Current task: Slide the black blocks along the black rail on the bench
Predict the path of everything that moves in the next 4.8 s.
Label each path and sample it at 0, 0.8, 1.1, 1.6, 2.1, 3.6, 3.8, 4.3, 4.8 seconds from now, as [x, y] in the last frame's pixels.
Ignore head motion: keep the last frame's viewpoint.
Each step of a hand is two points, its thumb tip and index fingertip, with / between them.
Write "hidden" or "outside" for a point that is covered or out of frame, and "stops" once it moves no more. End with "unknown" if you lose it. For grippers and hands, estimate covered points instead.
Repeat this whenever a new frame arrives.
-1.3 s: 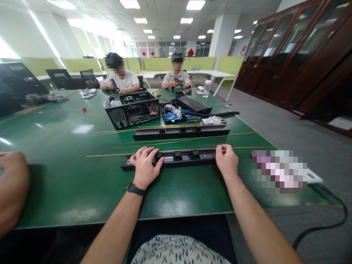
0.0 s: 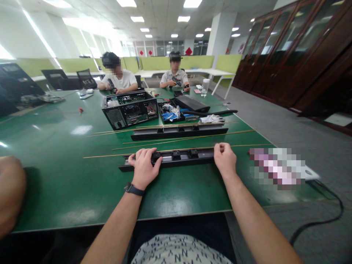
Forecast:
thin brass rod: [177, 150] [176, 150] [176, 149] [173, 150] [165, 150] stops
small black slider block: [176, 154] [176, 154] [176, 154] [172, 155] [168, 154] stops
left hand: [160, 157]/[156, 151] [161, 157]/[159, 151] [161, 157]/[158, 150] [162, 157]/[158, 150] [162, 157]/[158, 150] [164, 158]/[158, 149] stops
right hand: [217, 144]/[217, 146] [217, 144]/[217, 146] [217, 144]/[217, 146] [215, 146]/[213, 147] [204, 149]/[204, 148] [210, 147]/[208, 148] stops

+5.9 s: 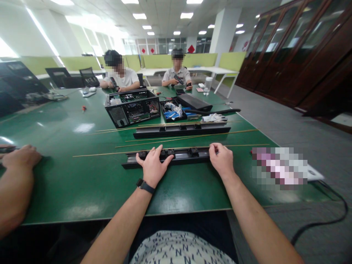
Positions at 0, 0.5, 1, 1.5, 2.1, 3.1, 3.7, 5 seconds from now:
thin brass rod: [168, 149] [171, 148] [186, 148] [196, 147] [201, 147] [204, 147] [183, 147] [172, 148]
right hand: [212, 146]/[210, 147] [215, 146]/[212, 146] [230, 145]/[228, 144] [238, 146]/[238, 144] [235, 145]/[236, 143] [232, 144]/[236, 142] [215, 145]/[214, 143] [219, 145]/[217, 143]

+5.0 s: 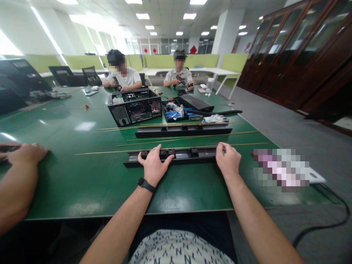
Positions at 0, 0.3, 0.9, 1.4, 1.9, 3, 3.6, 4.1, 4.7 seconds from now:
thin brass rod: [173, 148] [170, 148] [166, 148] [164, 149] [174, 149] [183, 148] [192, 148] [179, 148] [169, 149]
long black rail: [178, 158] [178, 158] [178, 157] [178, 158] [186, 158] stops
small black slider block: [171, 152] [171, 152] [171, 152] [172, 152] [180, 152] stops
left hand: [170, 154]/[161, 145] [170, 154]/[161, 145] [170, 154]/[161, 145] [170, 154]/[162, 145] [180, 154]/[172, 146] [180, 155]/[171, 145] [179, 155]/[170, 145] stops
right hand: [220, 145]/[218, 144] [216, 146]/[214, 144] [217, 146]/[215, 146] [216, 147]/[213, 146] [225, 146]/[223, 148] [238, 146]/[236, 145] [241, 145]/[248, 143] [233, 145]/[230, 145] [219, 147]/[216, 147]

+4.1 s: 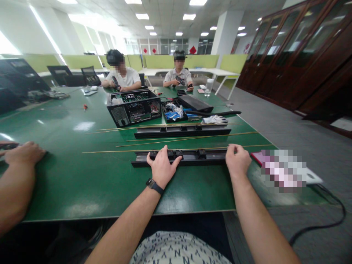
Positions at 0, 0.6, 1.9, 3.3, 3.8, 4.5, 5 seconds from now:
thin brass rod: [179, 149] [168, 150] [192, 149] hidden [197, 149] [210, 149] [216, 149]
right hand: [232, 146]/[230, 146] [218, 148]/[215, 148] [244, 147]/[244, 145] unknown

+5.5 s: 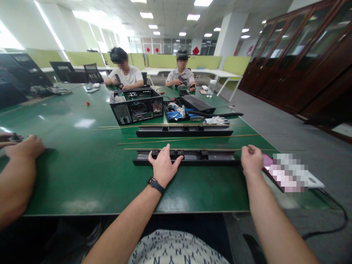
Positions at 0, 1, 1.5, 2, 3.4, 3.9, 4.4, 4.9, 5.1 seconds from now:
thin brass rod: [218, 150] [223, 150] [226, 150] [227, 150] [212, 149] [185, 150] [182, 150] [177, 150] [170, 150]
long black rail: [188, 158] [185, 159] [184, 159] [184, 159] [181, 159] stops
small black slider block: [180, 153] [178, 153] [177, 153] [176, 153] stops
left hand: [180, 155]/[170, 144] [177, 156]/[167, 145] [176, 156]/[165, 145] [175, 156]/[165, 145] stops

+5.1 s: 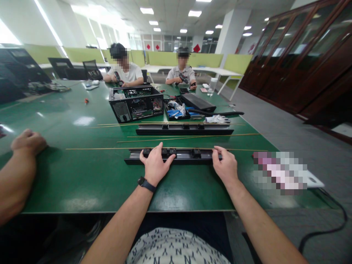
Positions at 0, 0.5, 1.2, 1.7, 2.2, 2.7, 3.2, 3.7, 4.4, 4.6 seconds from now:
thin brass rod: [170, 148] [167, 148] [165, 148] [163, 148] [164, 148] [168, 149] [171, 149] [178, 149] [184, 149] [186, 149]
right hand: [216, 151]/[214, 148] [217, 151]/[216, 147] [217, 151]/[216, 147] [217, 151]/[216, 148] [219, 151]/[218, 147] [223, 150]/[222, 147] [226, 150]/[224, 147] [233, 150]/[233, 147] stops

